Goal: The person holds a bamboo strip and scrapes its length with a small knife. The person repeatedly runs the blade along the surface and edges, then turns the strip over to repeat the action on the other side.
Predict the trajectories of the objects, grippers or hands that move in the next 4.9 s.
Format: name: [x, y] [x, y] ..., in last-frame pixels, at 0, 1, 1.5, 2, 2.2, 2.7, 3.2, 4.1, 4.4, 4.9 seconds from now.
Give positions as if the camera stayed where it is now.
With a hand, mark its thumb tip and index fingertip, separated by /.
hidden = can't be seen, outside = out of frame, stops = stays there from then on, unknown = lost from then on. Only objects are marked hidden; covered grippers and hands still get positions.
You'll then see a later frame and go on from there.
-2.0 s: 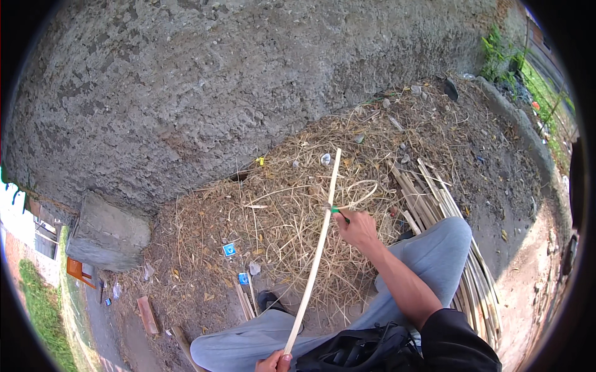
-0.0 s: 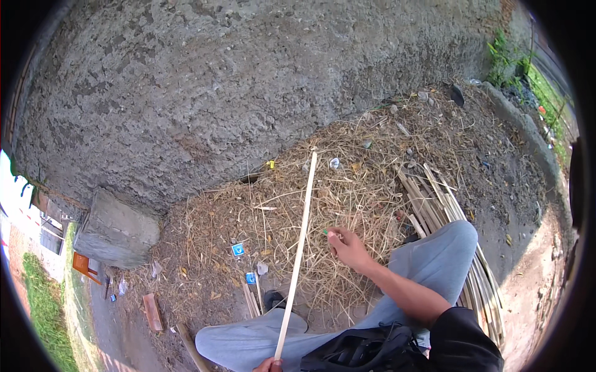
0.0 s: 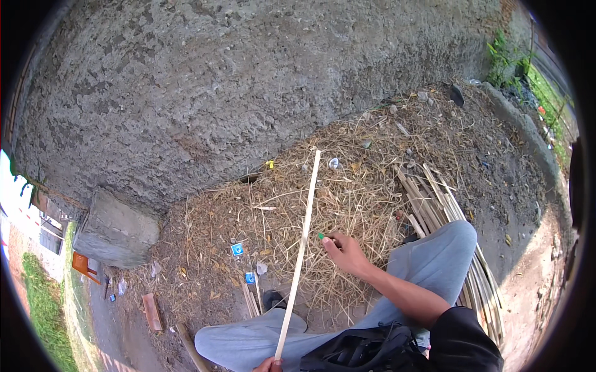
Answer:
long thin bamboo strip: [299, 263] [298, 257] [295, 270] [298, 245] [297, 238] [320, 228] [310, 235] [308, 234] [309, 234] [319, 232]
green utility knife: [332, 240] [319, 267] [356, 217] [331, 246] [329, 261] [355, 255] [345, 257] [338, 250] [343, 238] [338, 237]
left hand: [278, 363]/[278, 361] [286, 356]/[286, 352] outside [280, 323]/[285, 323] [290, 290]/[297, 286] [307, 287]/[307, 278] [302, 293]/[304, 283] [300, 291]/[304, 283] [300, 292]/[305, 284] [304, 298]/[305, 285]
right hand: [326, 240]/[324, 241] [312, 271]/[315, 262] [351, 213]/[353, 217] [328, 248]/[329, 247] [326, 263]/[334, 264] [341, 263]/[331, 240] [332, 262]/[323, 248] [335, 254]/[334, 235] [328, 242]/[332, 235] [321, 240]/[322, 233]

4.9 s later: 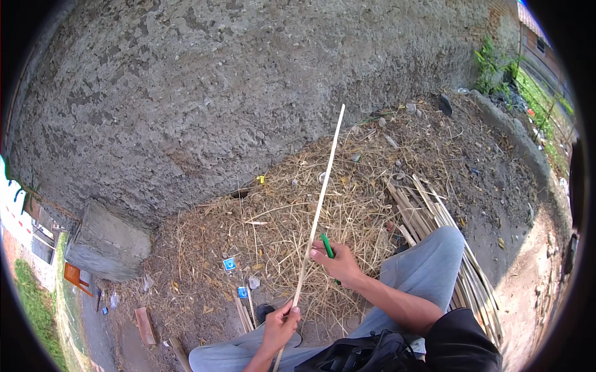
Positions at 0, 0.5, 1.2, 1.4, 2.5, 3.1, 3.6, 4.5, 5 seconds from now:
long thin bamboo strip: [310, 246] [317, 255] [315, 257] [315, 258] [314, 263] [313, 263] [308, 262] [295, 264] [293, 272]
green utility knife: [329, 249] [334, 246] [331, 248] [331, 248] [332, 251] [333, 250] [324, 260] [310, 279] [308, 281]
left hand: [297, 310]/[298, 298] [306, 315]/[304, 301] [308, 316]/[308, 305] [311, 318]/[311, 306] [313, 318]/[312, 307] [310, 316]/[313, 307] [297, 304]/[304, 298] [287, 297]/[296, 298] [286, 304]/[292, 311]
right hand: [312, 253]/[313, 246] [319, 253]/[317, 246] [318, 256]/[315, 247] [318, 256]/[315, 249] [322, 254]/[318, 243] [324, 249]/[318, 241] [308, 265]/[310, 258] [305, 285]/[300, 269] [303, 284]/[300, 272]

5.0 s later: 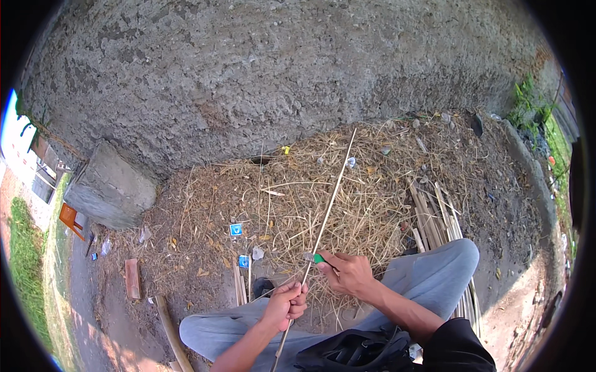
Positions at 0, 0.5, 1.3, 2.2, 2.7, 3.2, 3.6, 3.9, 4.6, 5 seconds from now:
long thin bamboo strip: [314, 251] [313, 248] [326, 261] [304, 250] [305, 248] [327, 258] [320, 253] [330, 257] [337, 258] [329, 256]
green utility knife: [328, 263] [331, 270] [355, 231] [329, 260] [318, 278] [358, 217] [359, 214] [365, 235] [384, 228] [373, 228]
left hand: [299, 284]/[303, 291] [302, 282]/[307, 290] [310, 295]/[313, 306] [294, 287]/[299, 295] [295, 283]/[302, 294] [304, 300]/[307, 311] [296, 294]/[300, 305] [304, 298]/[307, 308] stops
right hand: [322, 265]/[322, 252] [328, 269]/[328, 262] [349, 233]/[352, 227] [323, 261]/[323, 251] [312, 280]/[312, 269] [353, 214]/[355, 210] [356, 210]/[359, 207] [371, 215]/[358, 221] [383, 207]/[379, 216] [363, 220]/[366, 221]

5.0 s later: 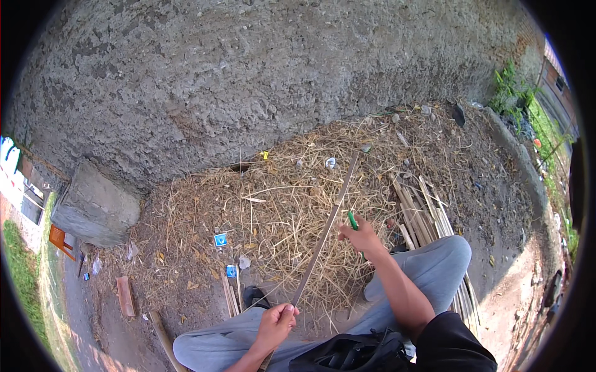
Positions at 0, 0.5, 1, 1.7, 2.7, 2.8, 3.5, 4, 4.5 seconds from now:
long thin bamboo strip: [313, 262] [314, 263] [294, 259] [303, 266] [295, 258] [294, 258] [299, 262] [303, 272] [306, 281]
green utility knife: [357, 230] [341, 237] [339, 238] [323, 255] [309, 285] [309, 285] [318, 262] [326, 242] [334, 230]
left hand: [292, 307]/[297, 316] [295, 306]/[299, 312] [285, 303]/[292, 307] [288, 302]/[300, 300] [287, 301]/[297, 303] [287, 301]/[296, 303] [288, 307]/[297, 309] [292, 311]/[301, 313] [289, 323]/[296, 325]
right hand: [345, 223]/[349, 223] [339, 240]/[336, 222] [336, 244]/[332, 224] [317, 255]/[315, 248] [304, 290]/[302, 279] [304, 290]/[302, 279] [311, 264]/[313, 252] [321, 243]/[324, 235] [329, 231]/[334, 225]

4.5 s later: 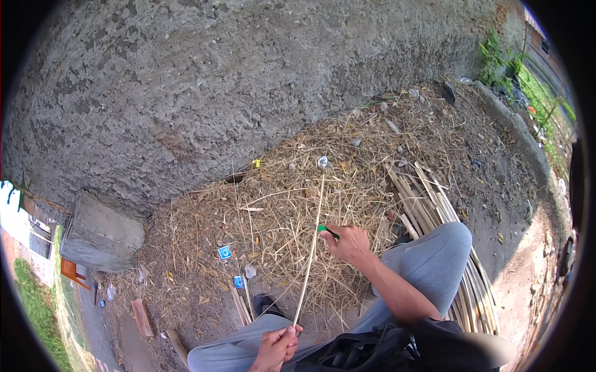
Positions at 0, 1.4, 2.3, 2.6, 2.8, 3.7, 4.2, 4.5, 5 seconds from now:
long thin bamboo strip: [305, 286] [307, 296] [296, 278] [297, 279] [295, 282] [264, 273] [248, 250] [254, 243] [229, 258]
green utility knife: [330, 232] [339, 228] [338, 230] [346, 228] [348, 224] [351, 224] [316, 179] [338, 181] [324, 183]
left hand: [292, 329]/[301, 330] [289, 346]/[297, 352] [263, 354]/[260, 348] [260, 357]/[257, 350] [259, 359]/[255, 353] [244, 355]/[253, 363] [204, 317]/[212, 321] [218, 296]/[207, 288] [277, 223]/[273, 203]
right hand: [324, 234]/[329, 227] [333, 229]/[337, 228] [321, 226]/[318, 225] [326, 222]/[327, 218] [331, 218]/[332, 214] [329, 222]/[336, 211] [292, 174]/[290, 170] [316, 170]/[315, 175] [305, 170]/[307, 177]

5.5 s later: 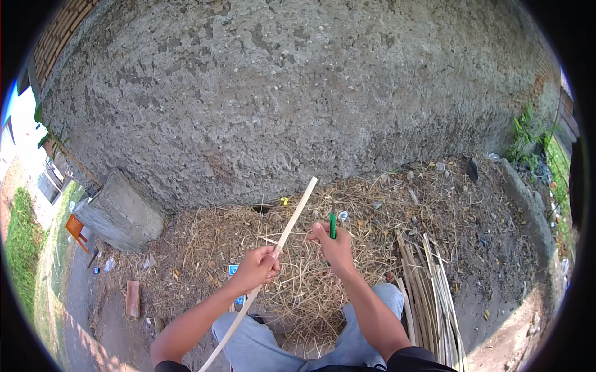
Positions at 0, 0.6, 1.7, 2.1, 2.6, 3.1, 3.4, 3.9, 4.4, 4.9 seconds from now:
long thin bamboo strip: [259, 286] [283, 299] [284, 311] [279, 306] [281, 305] [285, 305] [291, 311] [288, 308] [292, 316] [297, 315]
green utility knife: [332, 234] [324, 256] [359, 236] [309, 284] [309, 283] [315, 283] [326, 264] [319, 272] [336, 258] [347, 261]
left hand: [276, 256]/[280, 253] [288, 276]/[301, 281] [287, 298]/[290, 308] [282, 287]/[288, 297] [285, 286]/[292, 295] [288, 285]/[295, 294] [296, 293]/[300, 303] [291, 288]/[296, 298] [296, 302]/[299, 311] [299, 309]/[301, 318]
right hand: [316, 226]/[315, 226] [321, 258]/[321, 248] [352, 240]/[357, 238] [305, 285]/[307, 278] [301, 287]/[308, 276] [318, 284]/[321, 282] [331, 266]/[333, 265] [322, 272]/[325, 271] [338, 260]/[339, 260] [345, 264]/[346, 264]

